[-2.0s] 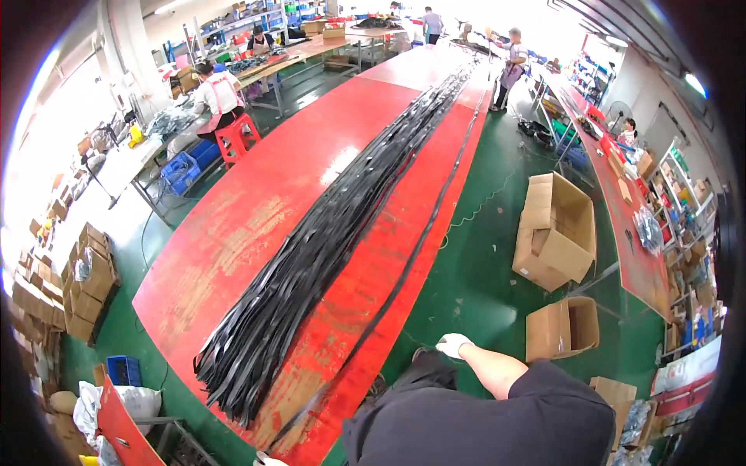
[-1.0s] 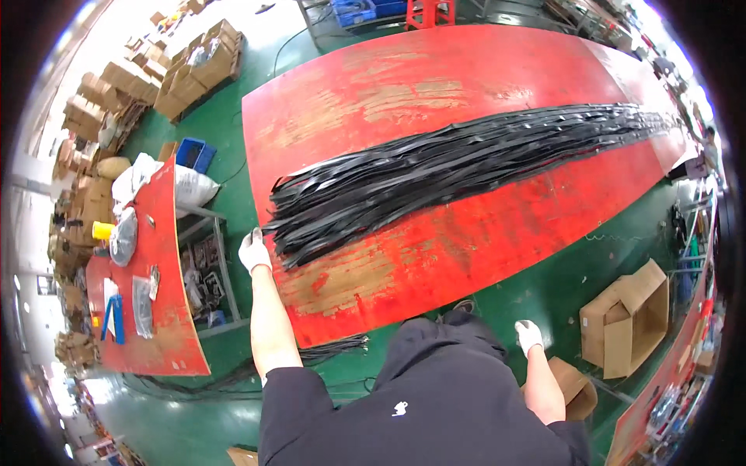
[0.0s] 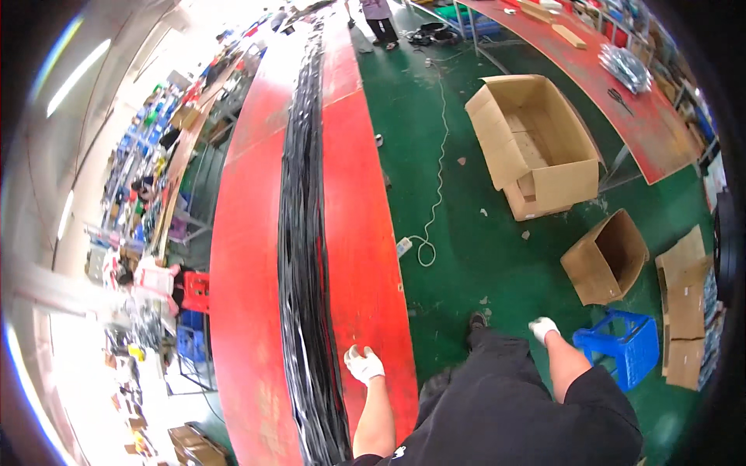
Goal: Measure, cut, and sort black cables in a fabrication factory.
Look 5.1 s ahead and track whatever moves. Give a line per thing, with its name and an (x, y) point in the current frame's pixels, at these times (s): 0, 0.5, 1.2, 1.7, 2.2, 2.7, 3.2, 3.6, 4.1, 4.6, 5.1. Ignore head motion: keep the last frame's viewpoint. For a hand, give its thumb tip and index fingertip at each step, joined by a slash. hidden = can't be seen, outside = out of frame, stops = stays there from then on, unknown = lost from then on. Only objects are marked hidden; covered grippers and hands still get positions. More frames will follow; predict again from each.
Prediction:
long flat black cable strip: hidden hidden hidden outside outside outside (337, 4) (347, 20) (352, 41) (343, 77) (347, 124)
left hand: (365, 349)/(353, 347) (369, 247)/(361, 245) (365, 111)/(360, 112) (353, 80)/(349, 81) (340, 40)/(337, 39) (344, 38)/(340, 42) (346, 15)/(349, 16) (363, 27)/(367, 30) (386, 38)/(390, 44) (413, 63)/(417, 68) (426, 140)/(433, 144)
right hand: (528, 325)/(531, 327) (513, 244)/(517, 250) (479, 131)/(482, 136) (430, 51)/(431, 54) (372, 1)/(375, 3) outside/(344, 2) (333, 1)/(331, 4) (327, 4)/(324, 6) (306, 35)/(303, 37) (287, 73)/(283, 77) (289, 101)/(285, 107)

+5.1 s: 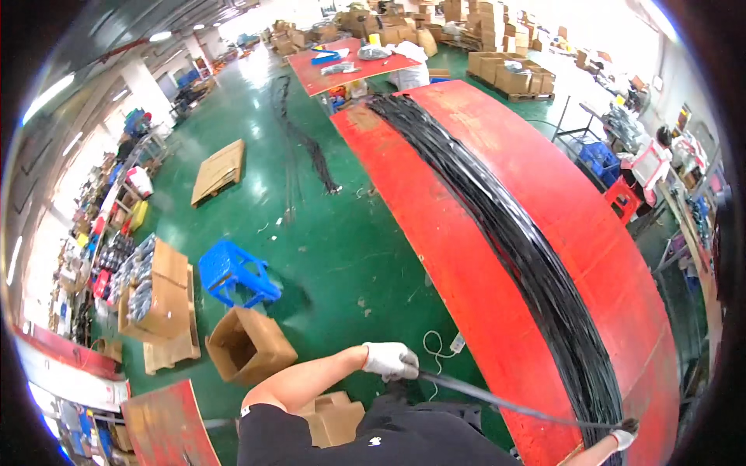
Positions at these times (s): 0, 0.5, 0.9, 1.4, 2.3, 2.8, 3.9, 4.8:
long flat black cable strip: (536, 415) (482, 315) (436, 239) (395, 175) (342, 120) (340, 120) (413, 208) (420, 232)
left hand: (416, 377)/(409, 380) (374, 234)/(372, 237) (353, 170)/(351, 173) (347, 122)/(346, 125) (337, 114)/(333, 114) (339, 116)/(336, 116) (339, 116)/(338, 117) (357, 125)/(356, 124)
right hand: (620, 427)/(622, 419) (603, 390)/(605, 378) (548, 322)/(549, 309) (483, 229)/(477, 244) (343, 117)/(341, 121) (340, 116)/(340, 121) (386, 136)/(388, 143) (362, 180)/(364, 190)

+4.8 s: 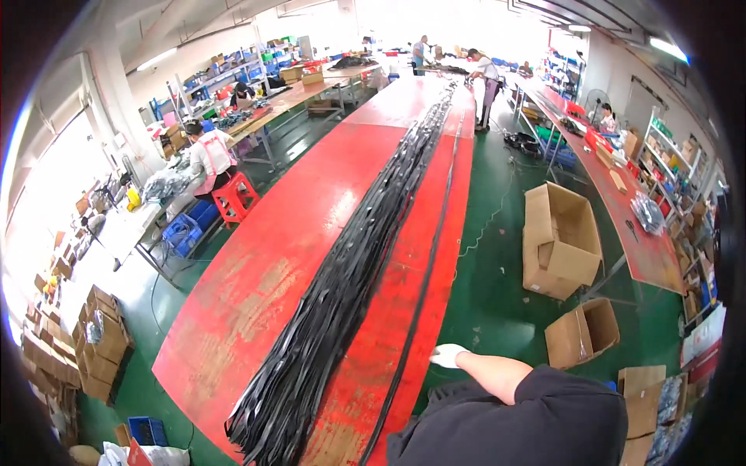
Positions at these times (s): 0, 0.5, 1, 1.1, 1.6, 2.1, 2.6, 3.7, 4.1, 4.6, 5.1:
long flat black cable strip: (429, 270) (424, 284) (426, 263) (427, 260) (425, 262) (425, 267) (424, 267) (419, 280) (419, 290) (338, 320) (321, 335)
right hand: (428, 363)/(430, 360) (429, 380)/(432, 377) (477, 387)/(481, 386) (470, 381)/(473, 379) (455, 370)/(456, 367) (463, 370)/(465, 369) (459, 371)/(461, 369) (445, 377)/(447, 376) (436, 377)/(437, 376) (448, 370)/(451, 368) (466, 362)/(467, 362)

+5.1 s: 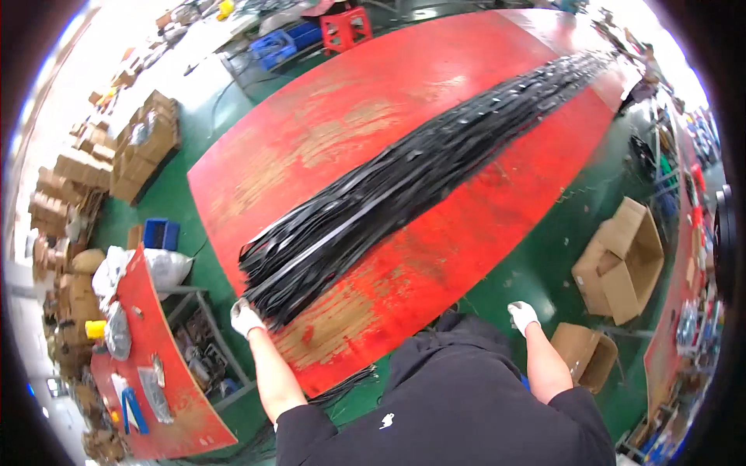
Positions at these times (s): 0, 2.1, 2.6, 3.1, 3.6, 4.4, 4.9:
long flat black cable strip: hidden hidden hidden (652, 80) (646, 71) stops
left hand: (235, 305)/(236, 307) (602, 110)/(599, 109) (609, 93)/(608, 92) (616, 73)/(615, 71) (623, 73)/(621, 71) (639, 78)/(635, 75) (641, 77)/(640, 79)
right hand: (505, 303)/(504, 303) (622, 198)/(620, 202) (637, 142)/(635, 145) (646, 96)/(646, 98) (642, 73)/(640, 73) (637, 66)/(635, 65) (644, 69)/(642, 66)

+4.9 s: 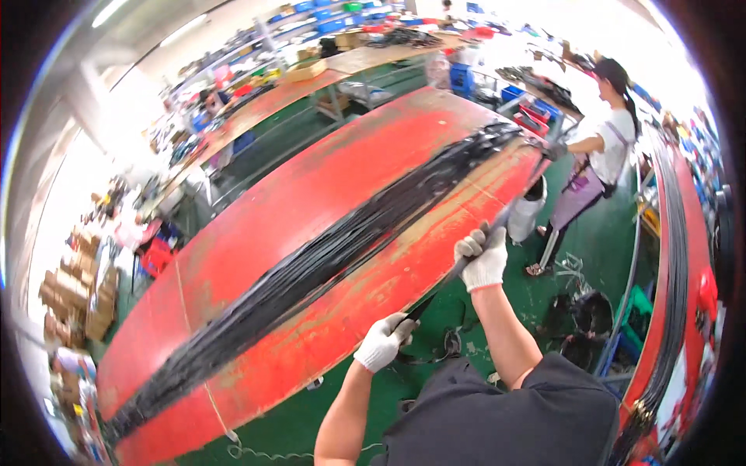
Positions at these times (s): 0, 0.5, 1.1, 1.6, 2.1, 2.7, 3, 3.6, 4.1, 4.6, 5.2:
long flat black cable strip: (457, 270) (303, 359) (193, 428) (153, 445) (131, 446) (116, 457) (111, 459) (149, 457) (114, 452) (104, 453) (108, 462)
left hand: (409, 323)/(412, 326) (269, 400)/(268, 395) outside (134, 463)/(132, 458) outside outside outside outside outside/(122, 458) outside (119, 464)/(122, 465)
right hand: (503, 229)/(485, 226) (424, 198)/(428, 214) (329, 214)/(328, 216) (219, 322)/(214, 322) (161, 363)/(160, 363) (134, 410)/(133, 410) (127, 429)/(126, 428) (146, 430)/(144, 431) (127, 450)/(126, 451) (115, 440)/(113, 440) (117, 462)/(120, 460)

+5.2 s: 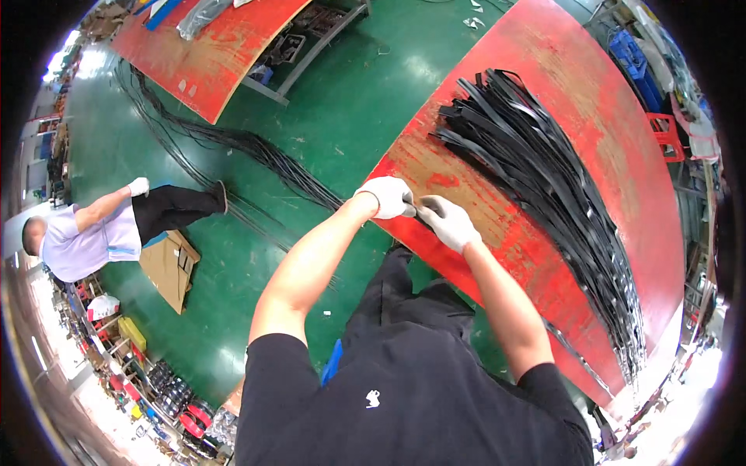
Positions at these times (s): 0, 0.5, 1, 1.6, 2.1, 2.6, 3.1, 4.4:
long flat black cable strip: (424, 221) (387, 194) (387, 191) (424, 225) (530, 313) (560, 343) (522, 302) (498, 281)
left hand: (411, 211)/(404, 205) (381, 188)/(373, 179) (379, 188)/(370, 180) (377, 186)/(369, 180) (367, 175)/(359, 168) (366, 176)/(357, 169) (361, 171)/(358, 167) (373, 173)/(368, 169)
right hand: (424, 210)/(429, 204) (393, 201)/(397, 202) (393, 197)/(397, 202) (434, 203)/(440, 198) (520, 329)/(519, 327) (486, 341)/(483, 339) (500, 320)/(497, 318) (494, 340)/(493, 337)

